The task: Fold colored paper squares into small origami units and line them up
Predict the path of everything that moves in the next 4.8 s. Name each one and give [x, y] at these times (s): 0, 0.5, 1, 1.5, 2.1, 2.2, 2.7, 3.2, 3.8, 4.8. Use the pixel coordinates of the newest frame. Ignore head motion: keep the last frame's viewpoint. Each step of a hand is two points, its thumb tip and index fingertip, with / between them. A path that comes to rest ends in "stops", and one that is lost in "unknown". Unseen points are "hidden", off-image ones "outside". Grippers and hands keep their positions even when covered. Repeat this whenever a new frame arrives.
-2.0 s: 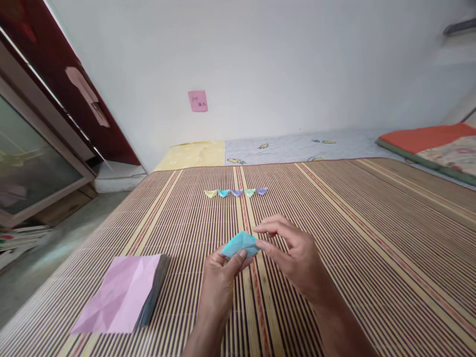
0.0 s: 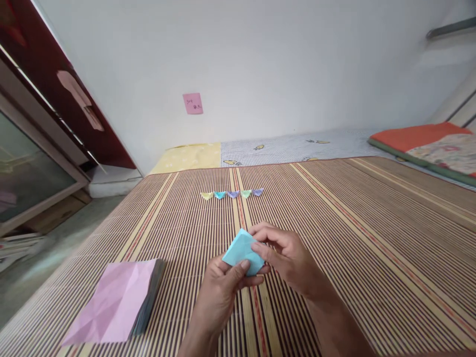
light blue origami paper: [244, 252] [237, 245] [234, 248] [234, 248] [242, 245] [244, 246] [240, 245] [245, 247] [243, 245] [247, 239]
left hand: [254, 258]/[258, 254] [237, 251]/[236, 238] [242, 250]/[237, 245] [248, 251]/[247, 252] [241, 249]/[253, 263] [235, 244]/[249, 256] [247, 254]/[246, 249] [240, 250]/[240, 251] [236, 248]/[227, 253] [236, 249]/[233, 255]
right hand: [252, 244]/[252, 254] [254, 251]/[246, 256] [252, 254]/[246, 262] [248, 236]/[251, 249] [243, 242]/[247, 251] [243, 242]/[247, 249] [242, 242]/[245, 250] [241, 243]/[239, 246] [238, 239]/[236, 242] [244, 233]/[245, 240]

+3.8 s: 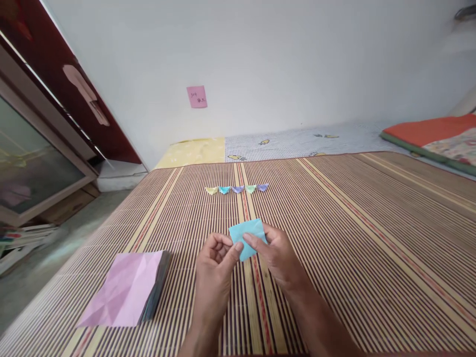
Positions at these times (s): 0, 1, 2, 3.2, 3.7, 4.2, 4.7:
light blue origami paper: [248, 239] [252, 234] [247, 247] [254, 242] [249, 229] [235, 234] [232, 235]
left hand: [241, 241]/[232, 246] [241, 242]/[238, 249] [238, 246]/[235, 255] [242, 244]/[238, 252] [245, 241]/[240, 237] [234, 238]/[230, 234] [230, 237]/[233, 238]
right hand: [243, 233]/[241, 236] [249, 228]/[250, 235] [248, 240]/[245, 232] [265, 218]/[256, 217] [244, 236]/[248, 243] [243, 237]/[241, 238] [243, 234]/[240, 237]

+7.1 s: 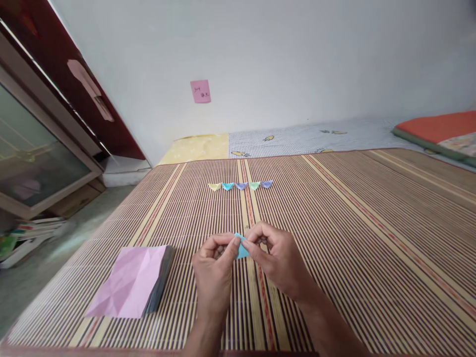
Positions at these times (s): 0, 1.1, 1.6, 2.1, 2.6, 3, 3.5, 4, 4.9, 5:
light blue origami paper: [242, 246] [252, 250] [246, 241] [240, 237] [253, 245] [253, 240] [240, 250] [235, 242] [247, 243] [248, 242]
left hand: [238, 238]/[236, 240] [248, 242]/[245, 248] [241, 237]/[236, 241] [234, 233]/[231, 234] [241, 235]/[239, 236] [248, 242]/[243, 239] [233, 252]/[235, 243] [233, 242]/[235, 243] [252, 244]/[239, 244] [253, 244]/[243, 237]
right hand: [245, 241]/[249, 249] [255, 226]/[249, 236] [245, 243]/[252, 252] [251, 240]/[251, 247] [245, 243]/[239, 238] [244, 238]/[243, 239] [242, 241]/[237, 242] [253, 241]/[241, 227] [252, 231]/[249, 236] [252, 231]/[249, 238]

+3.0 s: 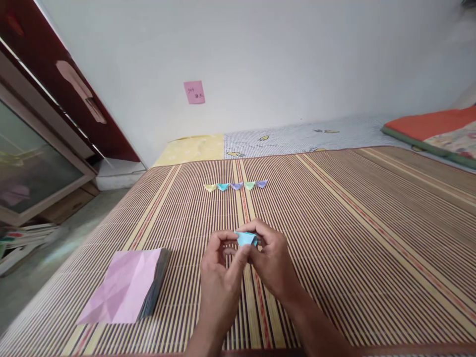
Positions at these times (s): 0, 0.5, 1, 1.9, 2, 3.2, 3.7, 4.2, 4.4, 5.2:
light blue origami paper: [247, 240] [234, 251] [228, 242] [240, 243] [242, 243] [240, 245] [245, 254] [240, 241] [244, 238] [235, 240]
left hand: [242, 242]/[237, 240] [227, 253]/[229, 243] [227, 242]/[229, 244] [245, 244]/[233, 244] [247, 244]/[237, 237] [240, 242]/[248, 241] [246, 242]/[251, 254] [229, 236]/[230, 231] [235, 240]/[239, 234] [229, 237]/[230, 235]
right hand: [238, 239]/[237, 240] [236, 242]/[231, 243] [246, 241]/[234, 228] [246, 231]/[243, 237] [246, 231]/[243, 238] [245, 237]/[239, 242] [243, 234]/[243, 245] [247, 231]/[251, 242] [250, 229]/[253, 236] [241, 233]/[243, 242]

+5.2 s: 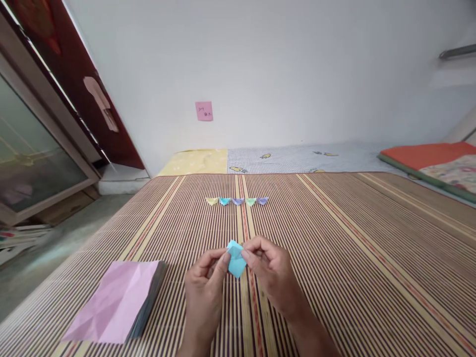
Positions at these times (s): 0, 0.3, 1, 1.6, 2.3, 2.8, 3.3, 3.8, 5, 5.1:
light blue origami paper: [237, 258] [237, 263] [247, 276] [235, 249] [230, 247] [231, 253] [233, 257] [231, 258] [231, 269] [232, 270]
left hand: [231, 255]/[232, 252] [232, 255]/[227, 256] [243, 263]/[241, 273] [233, 255]/[230, 259] [225, 255]/[226, 251] [227, 254]/[221, 246] [229, 254]/[227, 255] [228, 254]/[226, 260] [230, 257]/[232, 260] [231, 259]/[232, 264]
right hand: [243, 251]/[245, 261] [242, 255]/[248, 266] [246, 259]/[250, 269] [240, 254]/[241, 266] [239, 256]/[234, 259] [241, 253]/[243, 260] [238, 257]/[237, 262] [236, 260]/[235, 266] [238, 262]/[247, 278] [238, 262]/[247, 278]

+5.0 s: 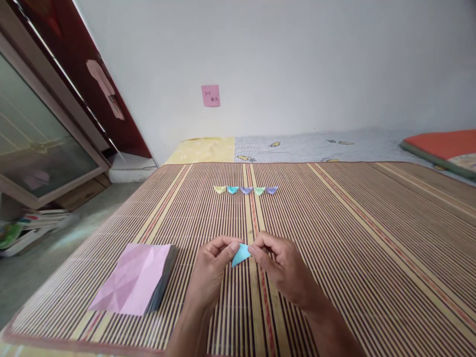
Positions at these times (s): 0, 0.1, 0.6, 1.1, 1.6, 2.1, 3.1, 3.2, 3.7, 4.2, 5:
light blue origami paper: [242, 254] [243, 255] [244, 246] [249, 246] [245, 242] [247, 243] [248, 245] [248, 244] [248, 246] [247, 241] [243, 239]
left hand: [241, 243]/[242, 246] [242, 245]/[242, 250] [242, 239]/[239, 243] [242, 239]/[240, 239] [244, 243]/[240, 246] [246, 244]/[246, 246] [245, 243]/[252, 248] [246, 243]/[253, 246] [242, 241]/[243, 248] [242, 242]/[244, 237] [241, 242]/[234, 236]
right hand: [249, 248]/[258, 263] [250, 248]/[259, 263] [246, 246]/[248, 253] [250, 245]/[248, 247] [252, 244]/[245, 242] [254, 241]/[250, 248] [254, 239]/[255, 243] [253, 238]/[254, 245] [248, 248]/[249, 242] [257, 241]/[244, 240] [249, 241]/[251, 246]

